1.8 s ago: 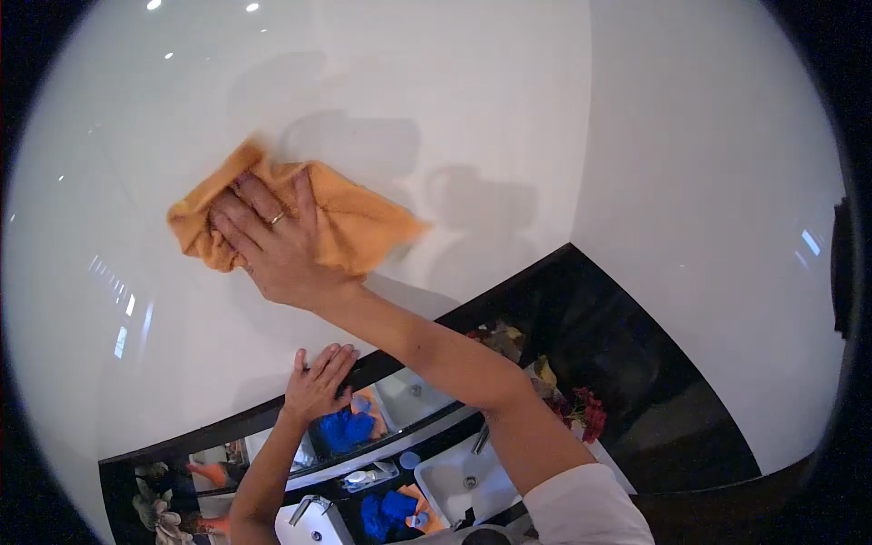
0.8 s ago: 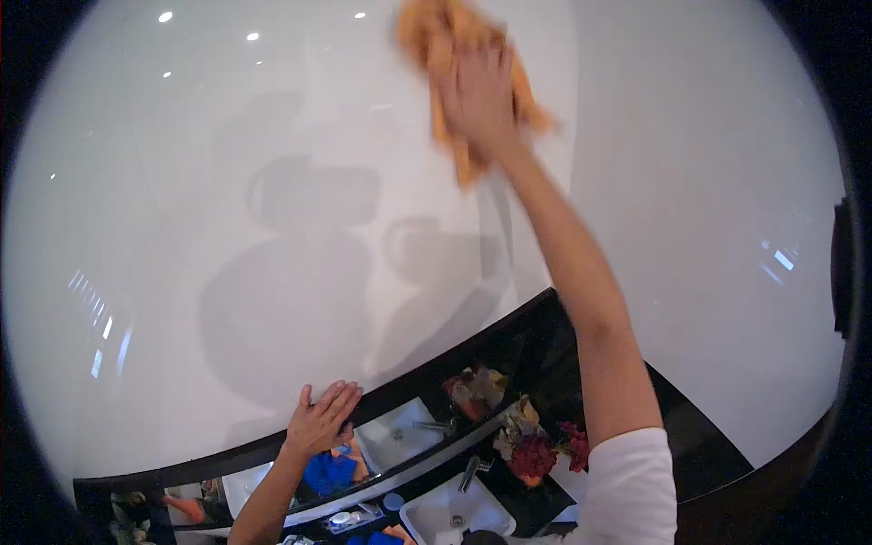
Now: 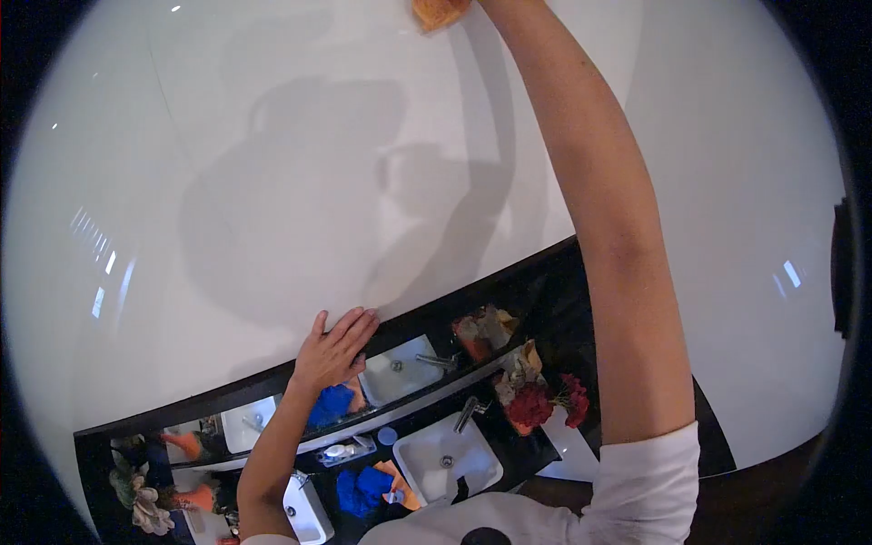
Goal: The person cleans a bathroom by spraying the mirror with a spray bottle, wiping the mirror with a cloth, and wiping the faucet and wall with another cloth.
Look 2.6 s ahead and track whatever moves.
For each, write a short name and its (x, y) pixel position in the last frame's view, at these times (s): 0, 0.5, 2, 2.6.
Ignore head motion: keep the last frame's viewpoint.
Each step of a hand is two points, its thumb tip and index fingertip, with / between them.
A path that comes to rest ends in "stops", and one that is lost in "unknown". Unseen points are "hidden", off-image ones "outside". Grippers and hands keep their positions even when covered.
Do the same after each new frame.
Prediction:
orange cleaning cloth: (439, 12) (387, 267) (309, 40) hidden
right hand: outside (386, 282)/(380, 273) (287, 65)/(265, 30) unknown

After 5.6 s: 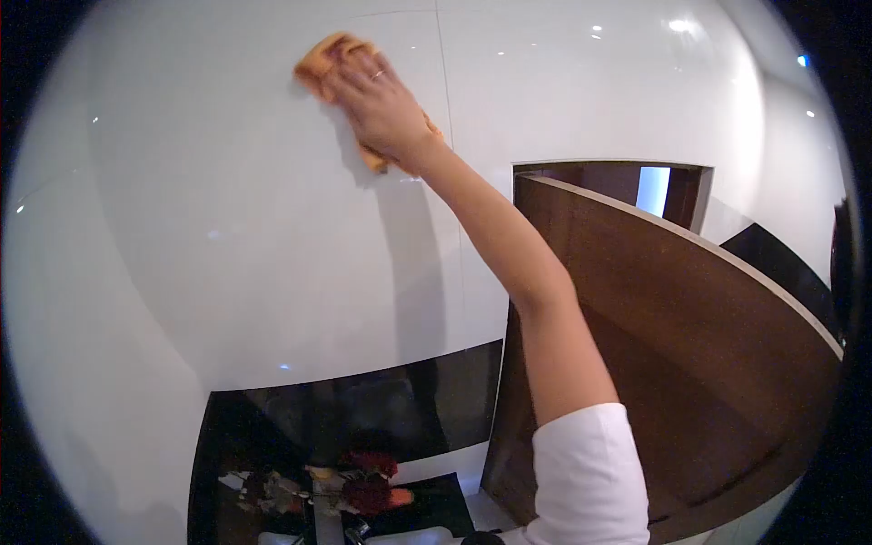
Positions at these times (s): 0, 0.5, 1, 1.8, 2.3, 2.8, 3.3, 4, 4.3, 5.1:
orange cleaning cloth: hidden (379, 54) (457, 6) (478, 163) (530, 179) (374, 227) (448, 152) (539, 236) (538, 363) (483, 389)

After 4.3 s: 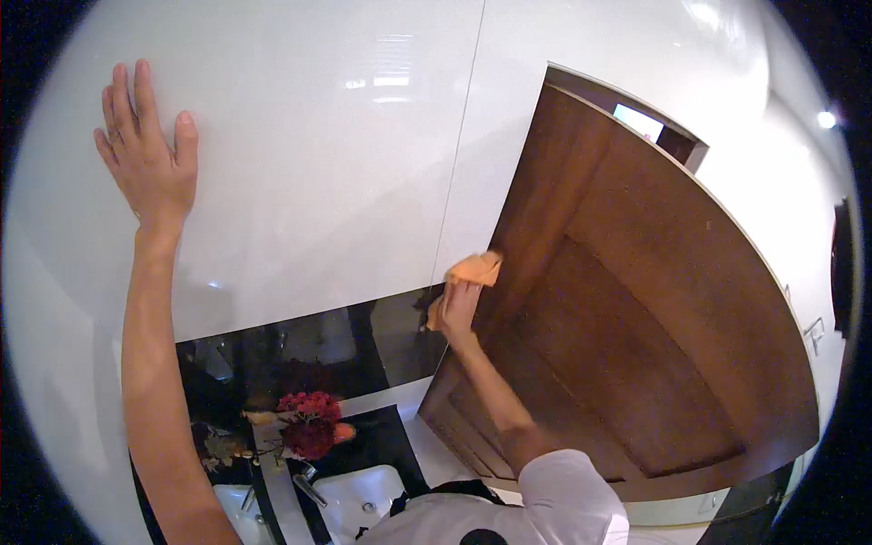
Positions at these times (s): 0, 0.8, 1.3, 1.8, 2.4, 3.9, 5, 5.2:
orange cleaning cloth: (467, 277) (386, 303) (437, 185) (526, 228) (513, 183) outside outside outside
left hand: (185, 106)/(150, 58) (238, 102)/(185, 48) unknown
right hand: (452, 274)/(463, 254) (412, 306)/(389, 295) (451, 230)/(434, 207) (480, 237)/(494, 218) (461, 194)/(477, 166) outside outside unknown

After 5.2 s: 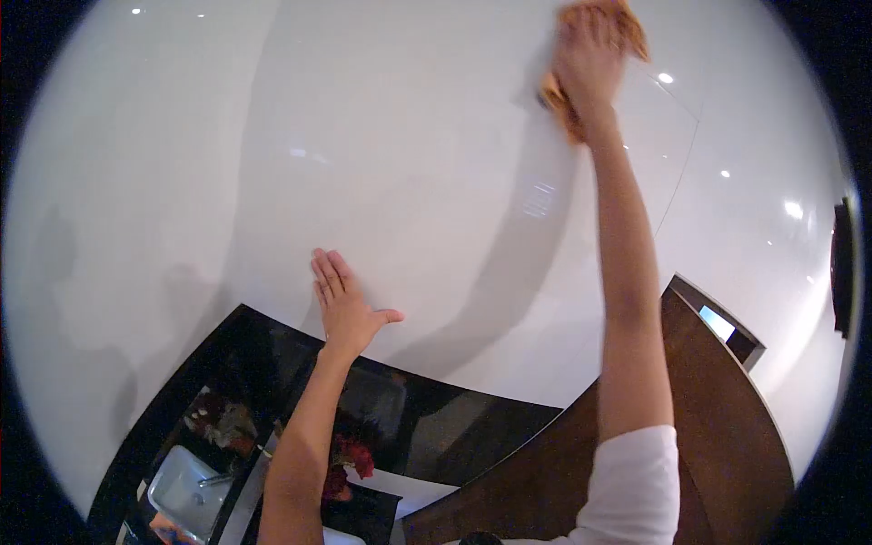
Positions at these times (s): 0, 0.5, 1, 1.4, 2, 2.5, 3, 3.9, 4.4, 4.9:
orange cleaning cloth: (589, 57) (641, 87) outside (351, 157) (323, 114) (498, 33) (394, 296) (567, 331) (455, 376) (654, 301)
left hand: (399, 316)/(329, 253) (401, 313)/(336, 250) (405, 314)/(332, 254) (410, 311)/(342, 255) (410, 310)/(342, 253) (390, 291)/(344, 252) (269, 316)/(251, 275) (340, 273)/(298, 248) (341, 281)/(297, 251) unknown
right hand: (562, 25)/outside (631, 76)/(633, 42) outside (365, 169)/(345, 155) (337, 142)/(318, 122) (487, 59)/(467, 25) (411, 305)/(393, 291) (538, 332)/(554, 319) (438, 378)/(441, 365) (640, 292)/(657, 281)

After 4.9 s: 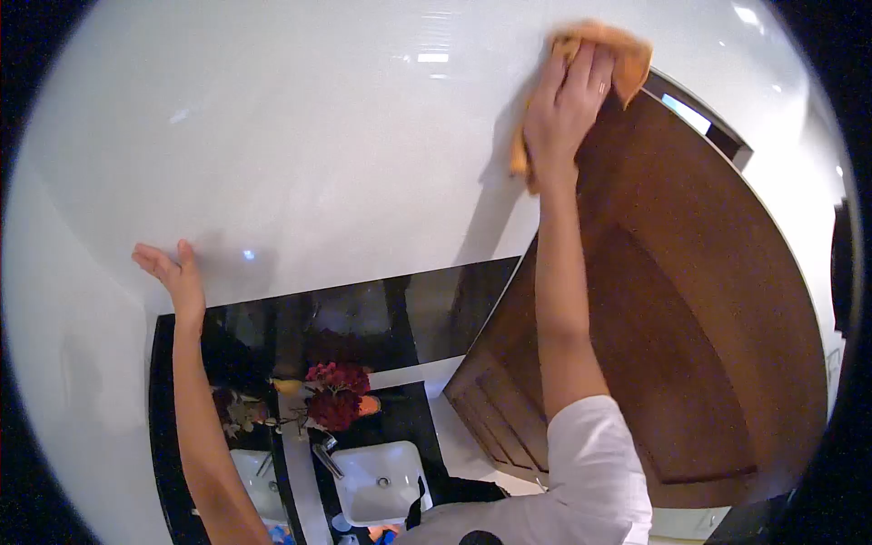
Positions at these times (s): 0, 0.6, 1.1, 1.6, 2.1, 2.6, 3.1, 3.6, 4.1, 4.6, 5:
orange cleaning cloth: (583, 79) (595, 108) (603, 24) hidden hidden (54, 228) hidden hidden (114, 310) hidden hidden
right hand: (551, 70)/(578, 48) (573, 116)/(608, 89) (581, 17)/outside unknown

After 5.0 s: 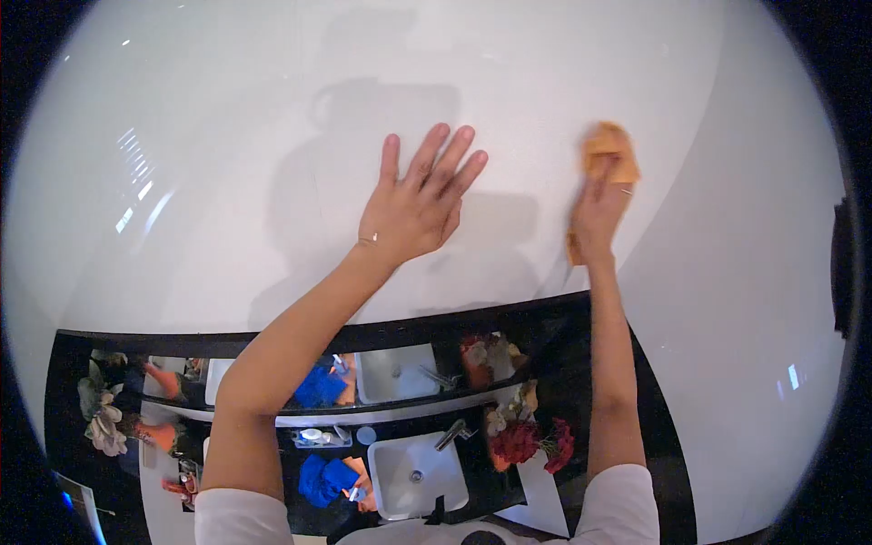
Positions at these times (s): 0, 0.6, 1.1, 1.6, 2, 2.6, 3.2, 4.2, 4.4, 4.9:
orange cleaning cloth: (605, 170) (450, 342) (474, 383) (470, 149) (495, 219) (476, 23) (672, 18) (700, 113) (659, 222) (783, 134)
left hand: (451, 200)/(481, 153) (451, 291)/(470, 260) (451, 283)/(462, 266) (237, 262)/(229, 215) (240, 256)/(195, 187) (243, 254)/(201, 185) (249, 258)/(200, 184) (252, 247)/(206, 185) (245, 252)/(203, 192) (238, 251)/(201, 193)
right hand: (591, 172)/(599, 148) (442, 318)/(423, 302) (462, 336)/(460, 328) (439, 157)/(469, 121) (477, 215)/(500, 178) (438, 37)/outside outside (697, 99)/(708, 86) (650, 226)/(659, 212) unknown

